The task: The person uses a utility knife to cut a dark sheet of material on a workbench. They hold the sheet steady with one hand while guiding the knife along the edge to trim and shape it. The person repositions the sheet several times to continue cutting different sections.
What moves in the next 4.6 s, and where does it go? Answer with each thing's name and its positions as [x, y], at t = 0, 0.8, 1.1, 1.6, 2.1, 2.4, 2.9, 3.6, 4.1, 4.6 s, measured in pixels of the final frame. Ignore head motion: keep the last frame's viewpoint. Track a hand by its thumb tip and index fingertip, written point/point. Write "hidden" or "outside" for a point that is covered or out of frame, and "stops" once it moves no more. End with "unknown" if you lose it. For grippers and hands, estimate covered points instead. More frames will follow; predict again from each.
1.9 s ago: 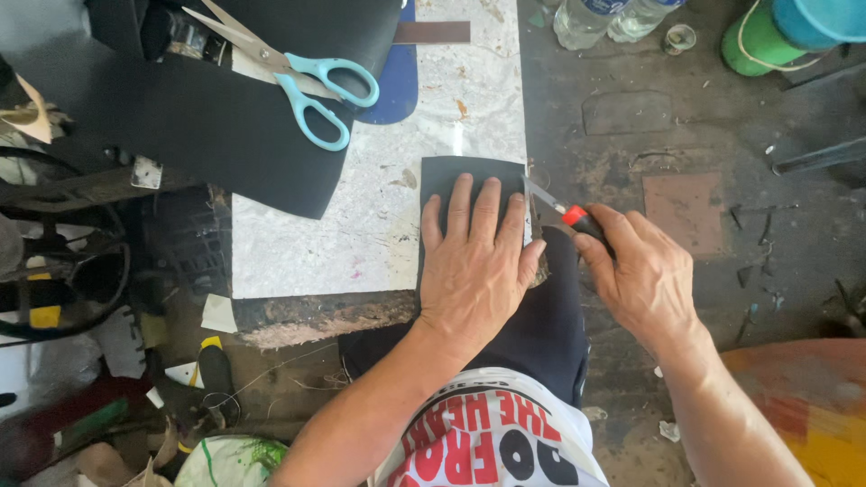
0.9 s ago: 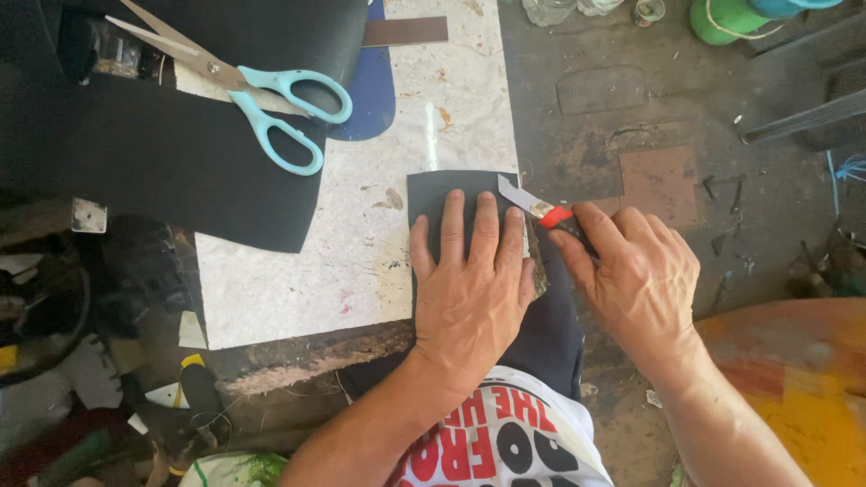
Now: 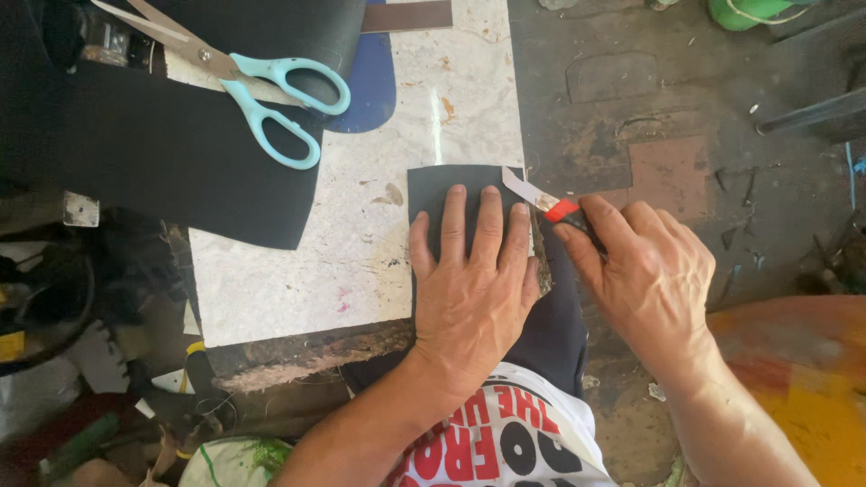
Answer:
red and black utility knife: [560, 210] [561, 209] [601, 174] [571, 209] [566, 205] stops
right hand: [559, 223]/[586, 207] [560, 218]/[587, 206] [601, 188]/[622, 176] [571, 223]/[602, 205] [563, 220]/[595, 200] [561, 216]/[596, 203] [566, 216]/[594, 196] [550, 211]/[585, 198] [564, 216]/[590, 197] [555, 213]/[586, 199]

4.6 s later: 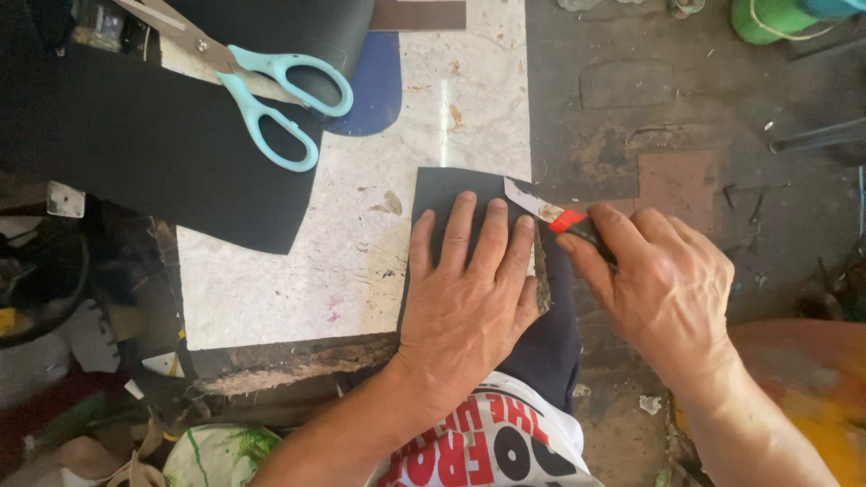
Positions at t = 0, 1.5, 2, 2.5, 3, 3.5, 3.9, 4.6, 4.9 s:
right hand: [560, 230]/[594, 217] [573, 244]/[609, 225] [558, 230]/[598, 221] [555, 231]/[597, 224] [553, 234]/[604, 241] [555, 236]/[601, 249] [552, 231]/[602, 244] [562, 238]/[599, 236] [559, 232]/[601, 235]

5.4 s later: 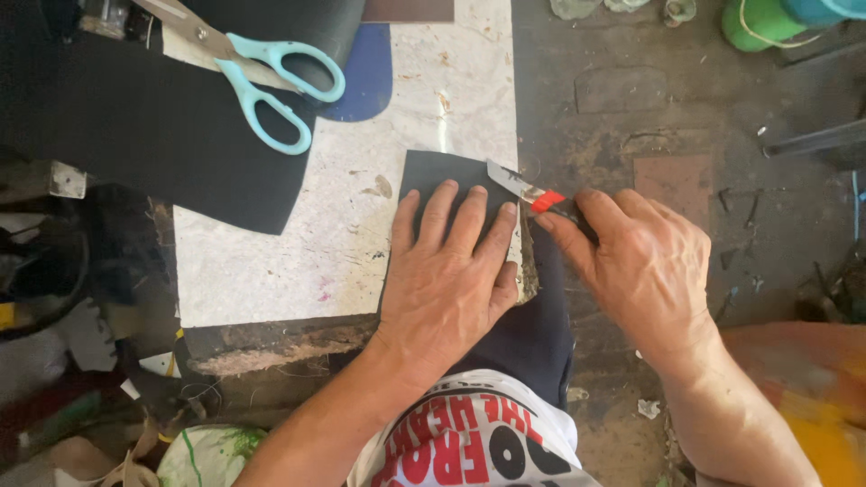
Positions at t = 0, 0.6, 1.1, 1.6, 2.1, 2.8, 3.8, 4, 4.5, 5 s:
red and black utility knife: [547, 200] [578, 142] [561, 157] [589, 155] [558, 218] [548, 212] stops
left hand: [505, 258]/[508, 205] [508, 262]/[506, 210] [509, 268]/[504, 222] [513, 282]/[505, 219] [505, 274]/[508, 219] stops
right hand: [539, 210]/[588, 223] [564, 168]/[574, 182] [527, 191]/[533, 193] [571, 181]/[583, 193] [554, 234]/[599, 236] [540, 227]/[588, 236] stops

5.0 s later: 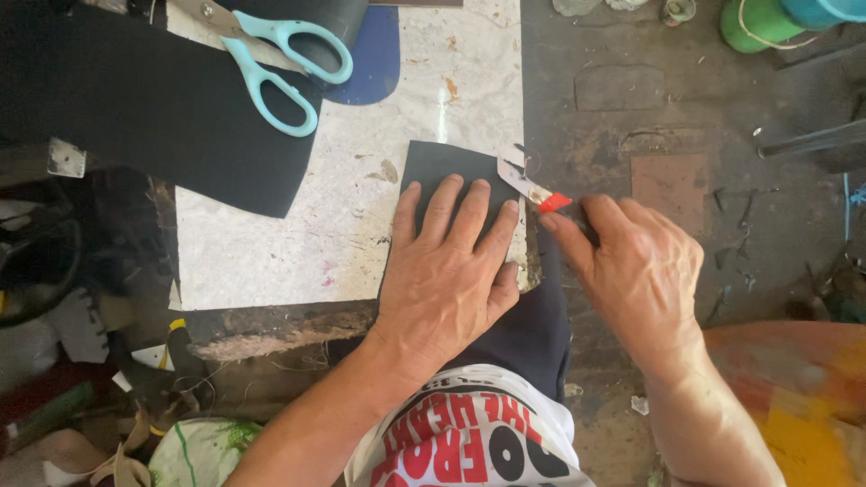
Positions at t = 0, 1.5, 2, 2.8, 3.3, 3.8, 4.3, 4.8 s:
red and black utility knife: [553, 202] [571, 201] [565, 196] [561, 187] [554, 184] [554, 182] [555, 181] [635, 150]
right hand: [546, 213]/[593, 231] [564, 219]/[613, 219] [559, 212]/[610, 209] [554, 205]/[611, 207] [547, 201]/[605, 208] [545, 194]/[607, 208] [547, 194]/[606, 211] [624, 164]/[621, 189]

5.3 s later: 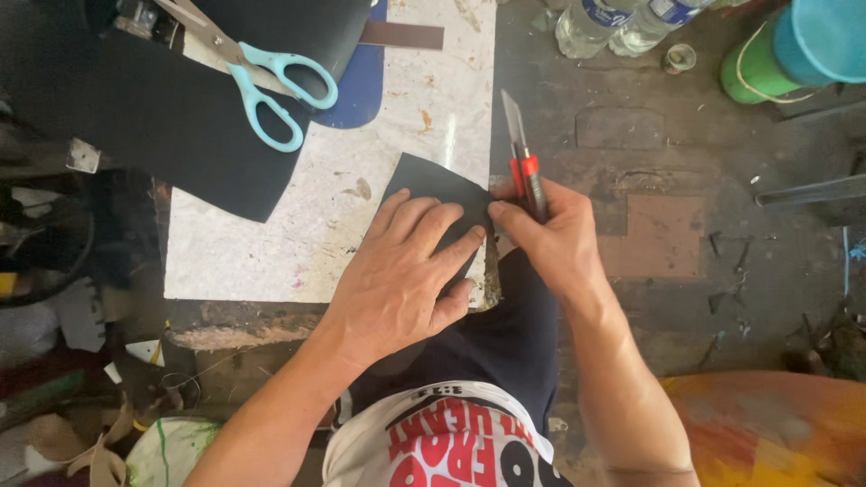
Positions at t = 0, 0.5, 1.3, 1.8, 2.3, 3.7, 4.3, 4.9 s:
red and black utility knife: [525, 168] [503, 174] [516, 229] [521, 232] [517, 230] [505, 163] [506, 185] [492, 209]
dark tapered leather piece: [407, 253] [397, 264] [396, 265] [396, 256] [396, 256] [410, 260] [429, 280] [290, 260]
left hand: [468, 283]/[478, 232] [460, 291]/[467, 238] [457, 291]/[465, 235] [457, 285]/[464, 230] [456, 285]/[468, 231] [433, 313]/[422, 281] [373, 381]/[363, 365] [68, 336]/outside
right hand: [500, 205]/[499, 197] [492, 211]/[496, 215] [518, 247]/[542, 231] [521, 247]/[543, 235] [516, 245]/[541, 234] [469, 211]/[499, 204] [476, 219]/[503, 230] [454, 247]/[488, 256]

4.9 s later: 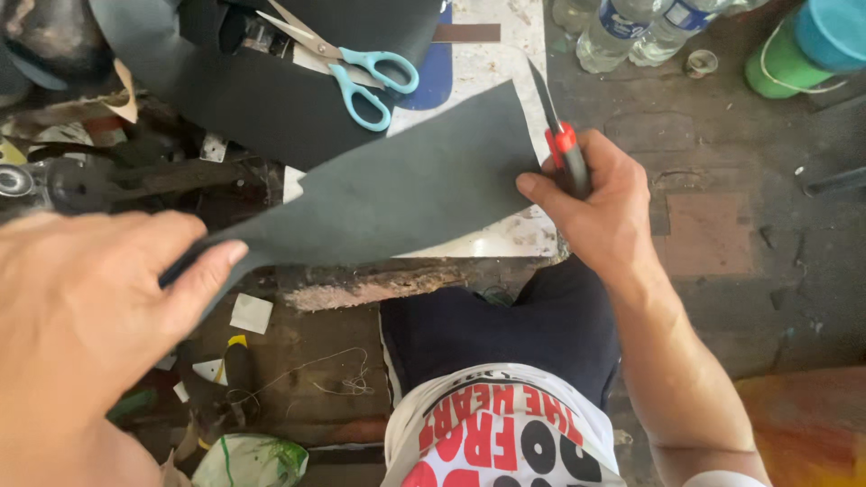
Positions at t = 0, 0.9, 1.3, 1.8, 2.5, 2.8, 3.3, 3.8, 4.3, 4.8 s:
red and black utility knife: [562, 141] [621, 176] [604, 217] [616, 209] [590, 205] [587, 207] [589, 205] [584, 199] [585, 195] [575, 185]
dark tapered leather piece: [399, 187] [413, 198] stops
left hand: [237, 247]/[182, 275] [531, 270]/[530, 186] [526, 272]/[538, 187] [528, 267]/[537, 187] stops
right hand: [528, 182]/[561, 184] [622, 201]/[616, 195] [612, 230]/[600, 246] [618, 230]/[611, 234] [588, 215]/[624, 223] [585, 216]/[631, 231] [587, 217]/[635, 234] [580, 210]/[627, 227] [577, 204]/[622, 218] [571, 193]/[610, 204]

